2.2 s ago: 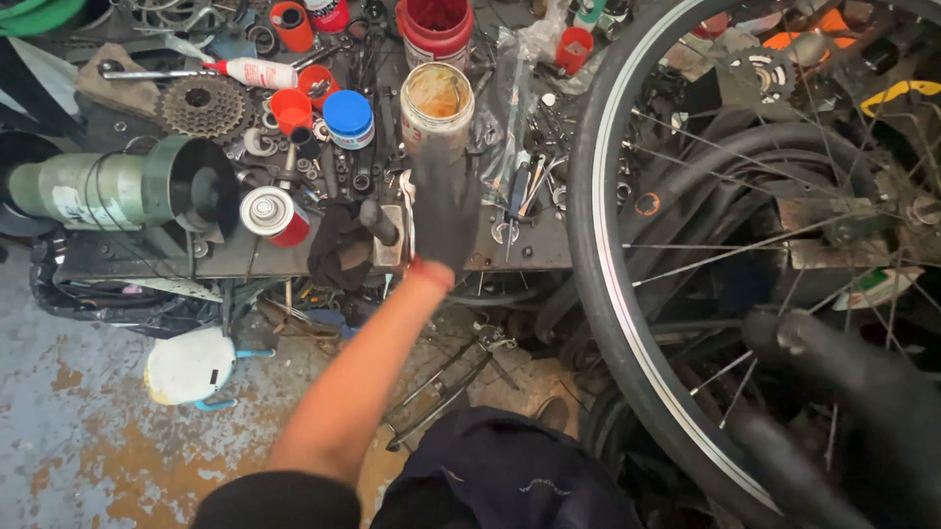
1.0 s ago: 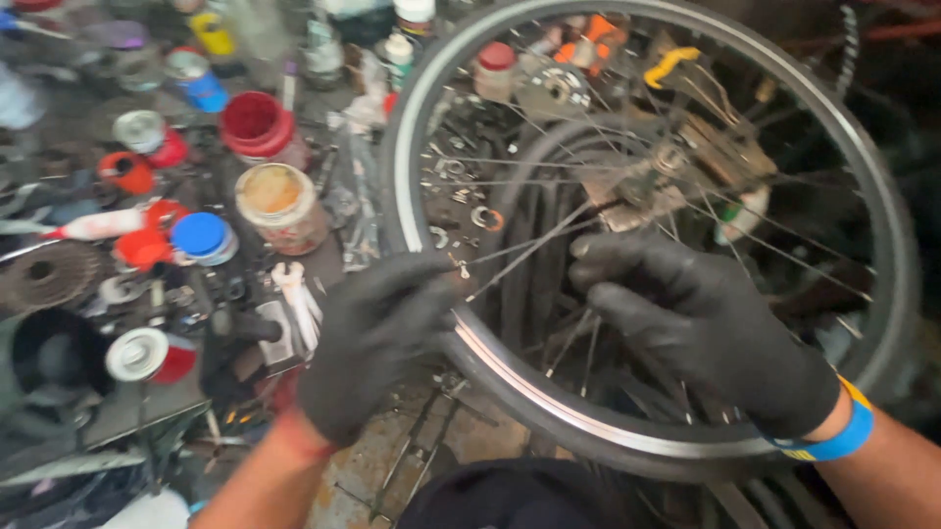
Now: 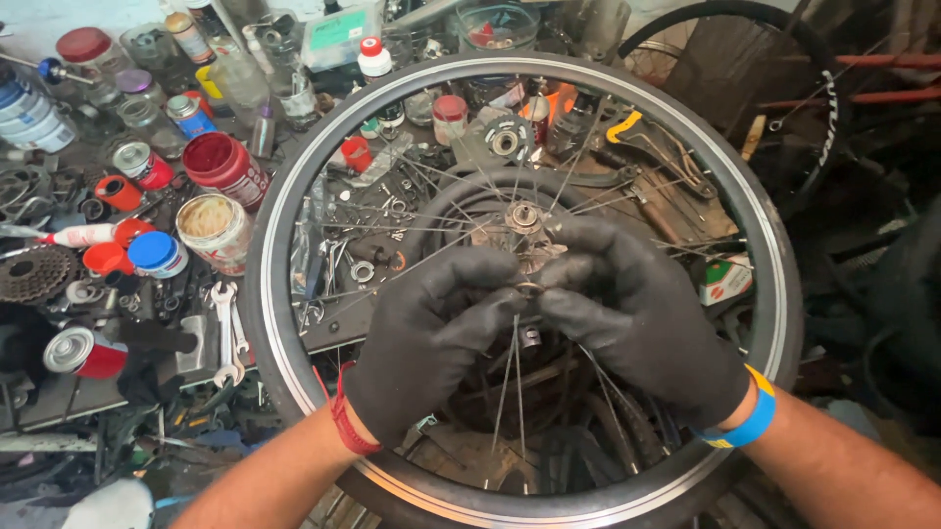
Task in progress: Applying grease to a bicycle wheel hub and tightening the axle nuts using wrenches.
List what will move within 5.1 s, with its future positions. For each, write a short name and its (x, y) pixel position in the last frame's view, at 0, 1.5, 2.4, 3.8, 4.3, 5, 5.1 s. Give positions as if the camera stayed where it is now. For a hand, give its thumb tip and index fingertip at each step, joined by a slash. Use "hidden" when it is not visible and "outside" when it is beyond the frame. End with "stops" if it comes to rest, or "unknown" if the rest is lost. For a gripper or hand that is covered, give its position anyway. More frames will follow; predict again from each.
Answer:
bicycle wheel with silver rim and black tire: (523, 282) (523, 282) (523, 282) (501, 276) (495, 273) (504, 279) (501, 278)
small metal axle nut: (526, 287) (516, 218) (519, 211) stops
left hand: (514, 304)/(514, 273) (510, 222)/(515, 215) (515, 219)/(529, 208) (515, 225)/(517, 214) (529, 212)/(527, 198) (504, 233)/(516, 217) (505, 229)/(520, 214)
right hand: (546, 302)/(552, 239) (521, 219)/(523, 170) (524, 214)/(534, 173) (525, 218)/(533, 181) (527, 220)/(520, 187) (521, 216)/(533, 194) (520, 212)/(533, 195)

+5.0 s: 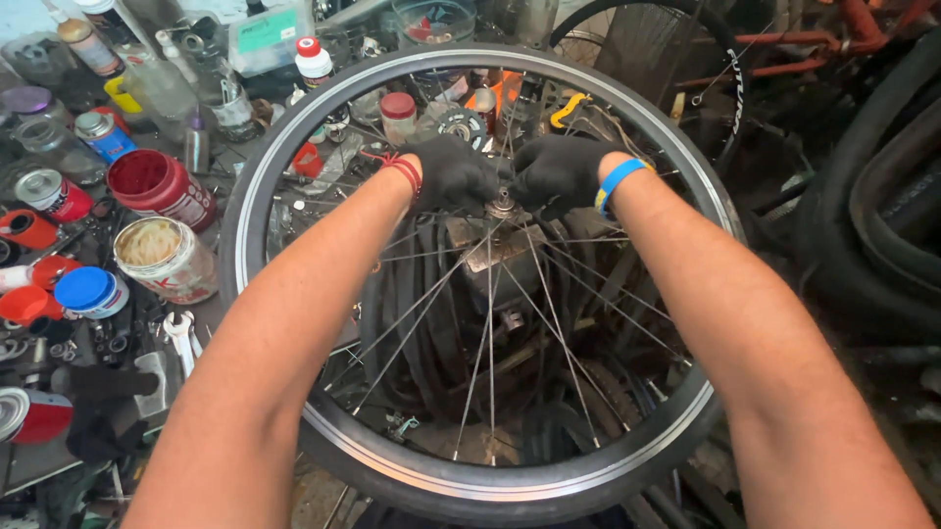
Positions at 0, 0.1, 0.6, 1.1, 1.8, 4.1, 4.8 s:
right hand: (503, 198)/(508, 177) (501, 194)/(507, 178) (520, 222)/(512, 199) (523, 227)/(507, 196) (482, 180)/(518, 177) (513, 200)/(511, 195) (508, 212)/(502, 188)

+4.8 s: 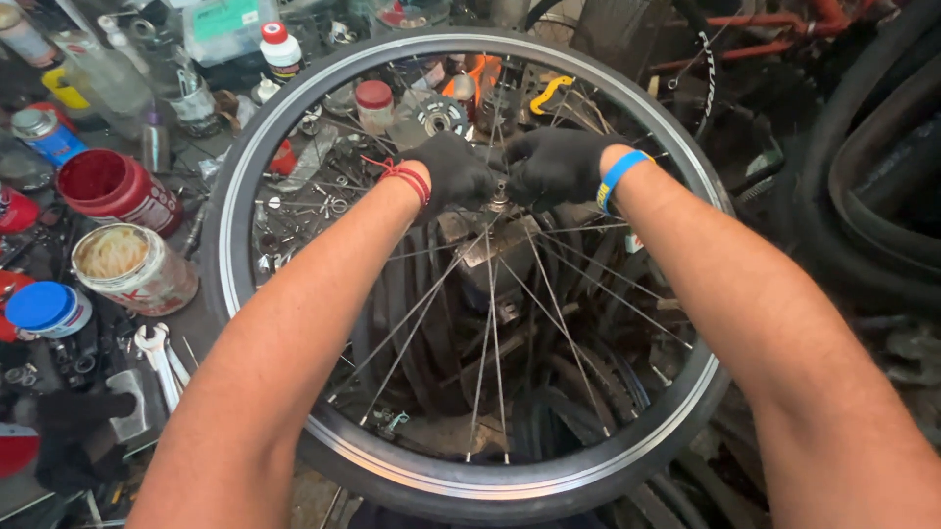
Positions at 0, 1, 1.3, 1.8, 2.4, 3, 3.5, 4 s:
bicycle wheel with silver rim and black tire: (470, 256) (487, 258) (486, 252) (489, 264) (474, 255) stops
left hand: (473, 196)/(472, 200) (484, 206)/(488, 194) (478, 201)/(485, 189) (481, 192)/(475, 190) (510, 171)/(502, 178) (179, 322)/(178, 307) (214, 375)/(229, 361) (164, 358)/(173, 333)
right hand: (504, 206)/(495, 181) (510, 209)/(507, 189) (505, 199)/(507, 184) (524, 189)/(522, 186) (520, 169)/(519, 144) (466, 247)/(422, 205) outside/(223, 480) (215, 490)/(200, 440)

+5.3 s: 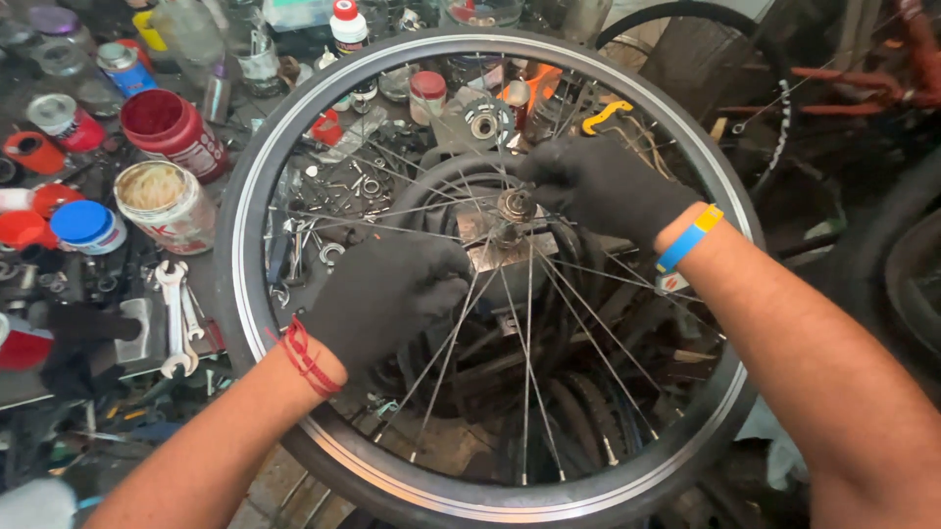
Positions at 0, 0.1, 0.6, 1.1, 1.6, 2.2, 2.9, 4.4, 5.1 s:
left hand: (465, 285)/(467, 256) (463, 286)/(465, 257) (441, 291)/(440, 268) (468, 266)/(469, 234) (460, 266)/(465, 240) (469, 233)/(484, 209) (493, 219)/(500, 200) (489, 206)/(496, 189) (493, 197)/(504, 173)
right hand: (539, 192)/(526, 175) (532, 194)/(521, 183) (521, 203)/(516, 194) (514, 189)/(540, 184) (505, 188)/(537, 190) (511, 200)/(528, 184) (516, 195)/(538, 189) (517, 188)/(542, 192) (512, 196)/(539, 196)

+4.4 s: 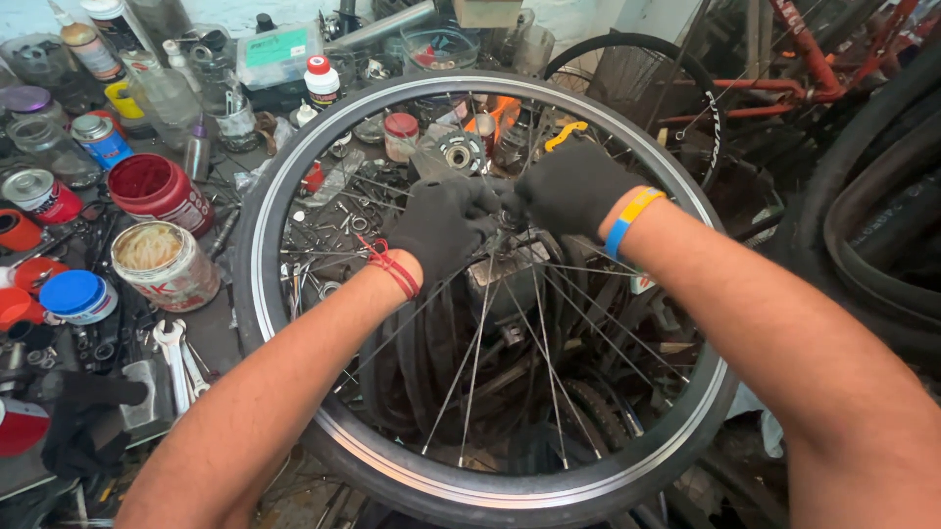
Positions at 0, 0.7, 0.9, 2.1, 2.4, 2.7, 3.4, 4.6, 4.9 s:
left hand: (492, 224)/(496, 208) (497, 215)/(503, 193) (498, 211)/(500, 192) (488, 212)/(492, 196) (485, 209)/(493, 192) (490, 210)/(497, 188) (490, 209)/(494, 189) (489, 212)/(496, 192) (498, 212)/(502, 191)

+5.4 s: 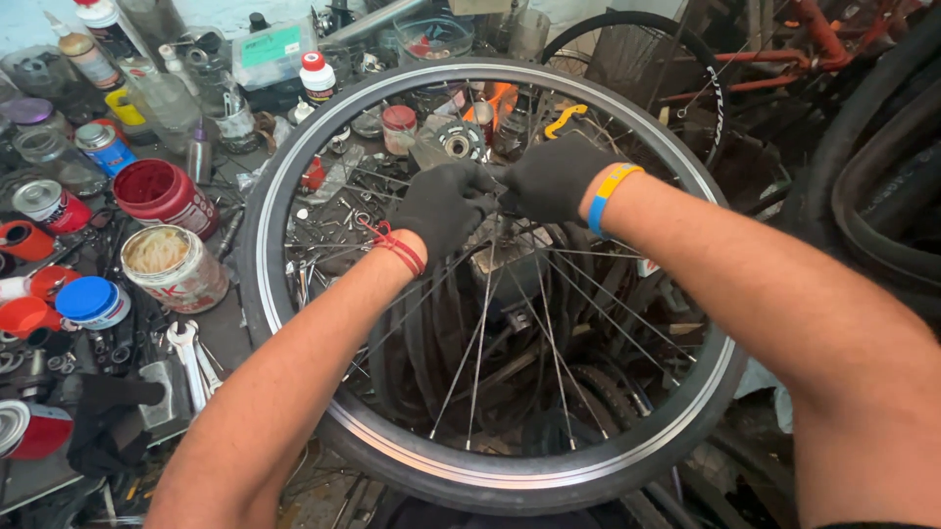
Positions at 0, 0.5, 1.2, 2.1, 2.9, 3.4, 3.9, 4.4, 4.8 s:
left hand: (487, 201)/(493, 185) (491, 202)/(498, 184) (480, 197)/(485, 181) (495, 203)/(499, 191) (480, 207)/(480, 192) (474, 209)/(474, 197) (473, 212)/(476, 196) (475, 209)/(474, 196) (485, 205)/(482, 193)
right hand: (512, 195)/(533, 199) (510, 191)/(529, 194) (503, 199)/(528, 198) (509, 202)/(536, 205) (531, 188)/(530, 193) (534, 188)/(542, 194) (531, 196)/(541, 199) (534, 209)/(541, 201) (521, 201)/(538, 202)

